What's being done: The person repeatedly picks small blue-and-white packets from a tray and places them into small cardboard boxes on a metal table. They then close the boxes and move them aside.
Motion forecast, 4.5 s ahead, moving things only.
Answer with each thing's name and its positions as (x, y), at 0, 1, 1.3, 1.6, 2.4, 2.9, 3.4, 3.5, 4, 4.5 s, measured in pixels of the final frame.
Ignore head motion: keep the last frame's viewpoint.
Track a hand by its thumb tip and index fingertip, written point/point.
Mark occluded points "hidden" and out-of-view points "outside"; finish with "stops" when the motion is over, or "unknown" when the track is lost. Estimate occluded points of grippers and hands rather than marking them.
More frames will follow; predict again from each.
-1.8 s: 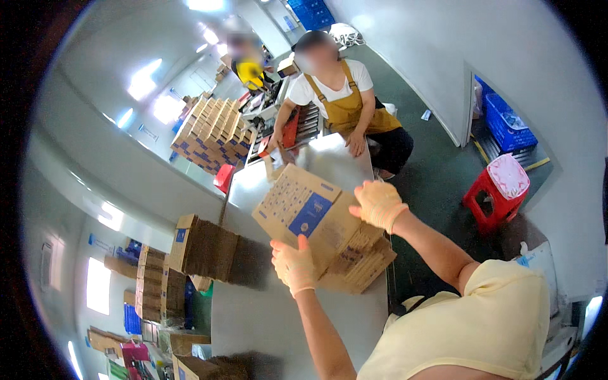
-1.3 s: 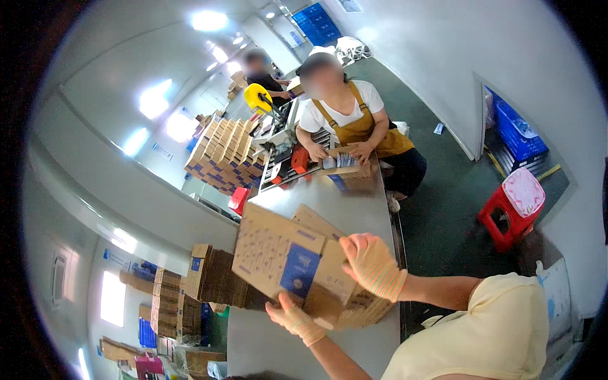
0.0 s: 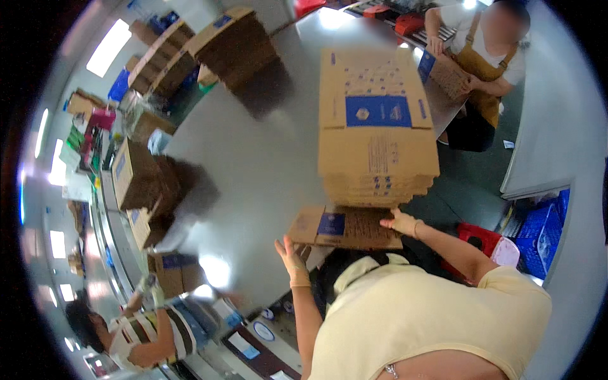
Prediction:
small cardboard box with blue label: (342, 228) (277, 265) (270, 248) (251, 244) (230, 224) (258, 237) (247, 247) stops
left hand: (285, 237)/(277, 239) (246, 247)/(228, 243) (247, 222)/(229, 223) (233, 253)/(220, 254) (229, 233)/(217, 225) (247, 251)/(258, 246) (240, 257)/(233, 257) (245, 254)/(229, 252) (250, 270)/(243, 265) (289, 327)/(275, 322)
right hand: (380, 223)/(393, 209) (302, 261)/(287, 237) (293, 258)/(277, 225) (282, 250)/(276, 243) (264, 227)/(259, 204) (289, 265)/(287, 260) (276, 271)/(276, 268) (280, 270)/(279, 266) (277, 268)/(279, 265) (277, 267)/(279, 261)

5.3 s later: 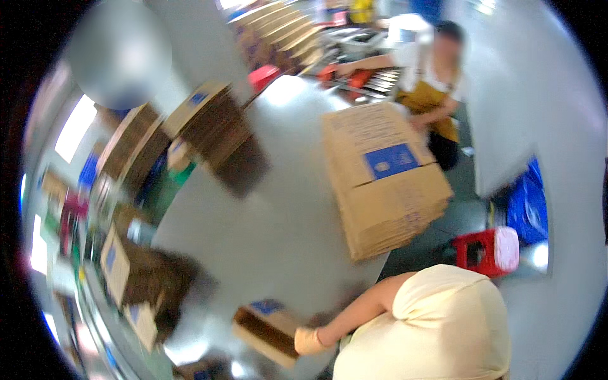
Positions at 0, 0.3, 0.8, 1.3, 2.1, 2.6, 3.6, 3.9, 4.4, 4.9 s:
bunch of blue-and-white packets: hidden outside outside outside outside (282, 373) (291, 340) (290, 341) (305, 343) (296, 348)
left hand: (313, 378)/(299, 377) outside outside outside outside (287, 379)/(272, 377) (287, 344)/(275, 343) (301, 354)/(265, 339) (302, 344)/(298, 334) outside
right hand: (311, 343)/(311, 341) (311, 337)/(312, 333) (315, 335)/(312, 328) (309, 339)/(308, 327) (316, 339)/(312, 328) (318, 342)/(315, 333) (315, 351)/(315, 346) (316, 348)/(316, 343) (315, 343)/(313, 340) (319, 343)/(315, 336)

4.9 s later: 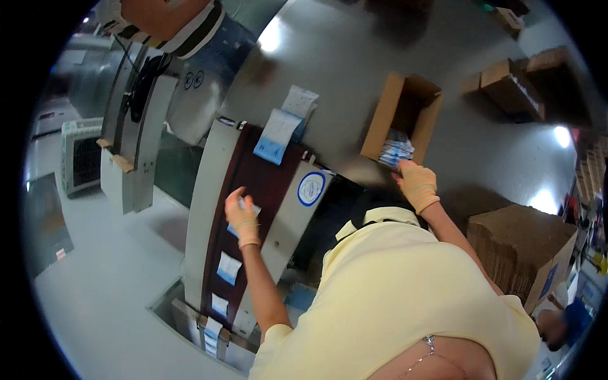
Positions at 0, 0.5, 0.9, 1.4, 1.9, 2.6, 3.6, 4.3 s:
bunch of blue-and-white packets: (289, 120) (292, 116) (336, 126) (391, 116) (410, 127) (405, 132) (401, 127) (401, 127)
bunch of blue-and-white packets: hidden hidden hidden (293, 123) (293, 123) (293, 123) (297, 116) (393, 93)
left hand: (249, 199)/(242, 189) (282, 118)/(273, 115) (326, 132)/(326, 113) (397, 132)/(388, 96) (401, 136)/(426, 100) (415, 146)/(414, 124) (296, 115)/(287, 111) (393, 106)/(384, 72)
right hand: (395, 177)/(403, 171) (396, 181)/(401, 171) (395, 179)/(396, 173) (392, 175)/(390, 171) (389, 175)/(388, 169) (392, 174)/(400, 166) (393, 176)/(398, 168) (385, 175)/(387, 170)

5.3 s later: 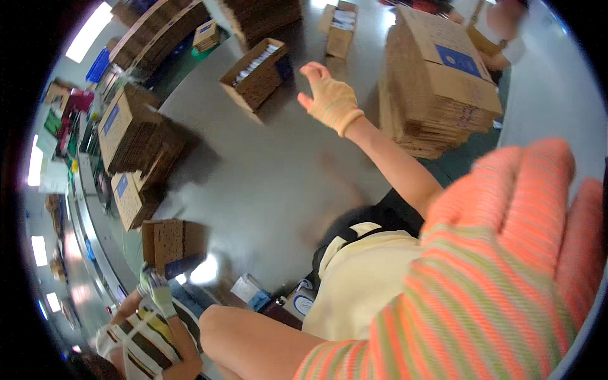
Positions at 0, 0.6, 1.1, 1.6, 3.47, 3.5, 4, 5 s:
small cardboard box with blue label: (456, 61) (445, 55) (337, 38) (279, 213) (263, 224) (262, 225) (270, 209) (261, 205)
left hand: (516, 281)/(523, 135) (434, 81)/(407, 57) (296, 62)/(318, 59) (255, 232)/(254, 233) (258, 234)/(252, 235) (258, 235)/(251, 236) (259, 221)/(259, 224) (265, 230)/(247, 227)
right hand: (302, 98)/(308, 71) (471, 89)/(485, 97) (414, 88)/(450, 65) (318, 231)/(304, 226) (308, 243)/(304, 242) (307, 244)/(304, 242) (314, 233)/(315, 230) (300, 239)/(295, 234)

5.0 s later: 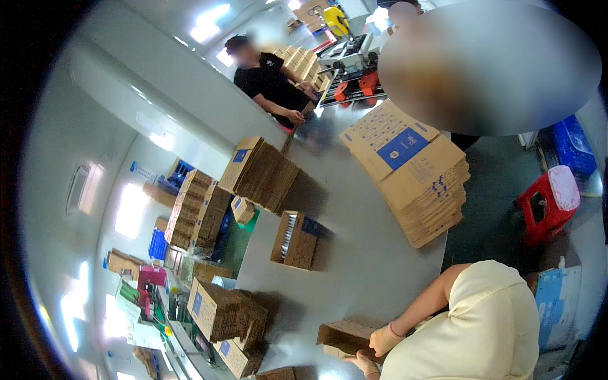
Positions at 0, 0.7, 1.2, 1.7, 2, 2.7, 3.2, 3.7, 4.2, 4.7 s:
small cardboard box with blue label: (348, 339) (349, 350) (353, 344) (354, 340) (350, 353) (350, 344) (354, 335) (349, 340) (355, 344) (356, 345)
left hand: (360, 354)/(346, 357) (393, 369)/(385, 370) (410, 372)/(404, 371) (409, 371)/(404, 370) (407, 379)/(402, 377) (408, 376)/(401, 373) (405, 376)/(402, 374) (390, 376)/(379, 372) (404, 379)/(394, 378) outside
right hand: (386, 352)/(381, 349) (385, 355)/(383, 352) (392, 343)/(391, 343) (392, 340)/(391, 340) (389, 352)/(388, 349) (390, 346)/(389, 344) (393, 340)/(390, 339) (386, 347)/(383, 345) (395, 350)/(395, 348) (397, 346)/(392, 344)

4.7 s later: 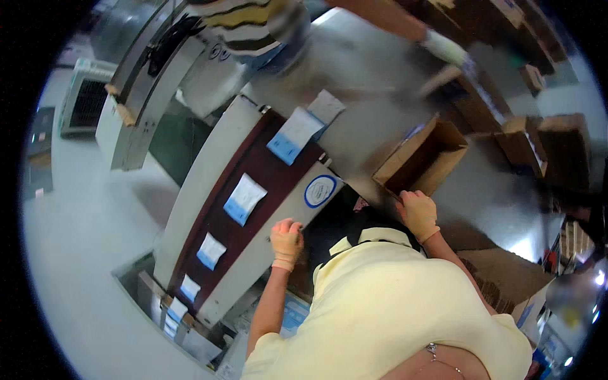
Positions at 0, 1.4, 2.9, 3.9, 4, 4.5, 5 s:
bunch of blue-and-white packets: (304, 126) (365, 138) hidden (405, 176) stops
bunch of blue-and-white packets: hidden hidden (318, 119) (312, 114) (317, 115) (356, 121) (421, 155)
left hand: (296, 232)/(301, 223) (342, 143)/(351, 129) (415, 175)/(409, 174) (287, 118)/(285, 116) (312, 112)/(309, 109) (346, 134)/(340, 112) (402, 165)/(417, 129)
right hand: (398, 204)/(403, 199) (397, 202)/(396, 198) (394, 195)/(392, 190) (400, 202)/(403, 198) (398, 203)/(401, 199) (395, 202)/(394, 198) (390, 197)/(389, 193)

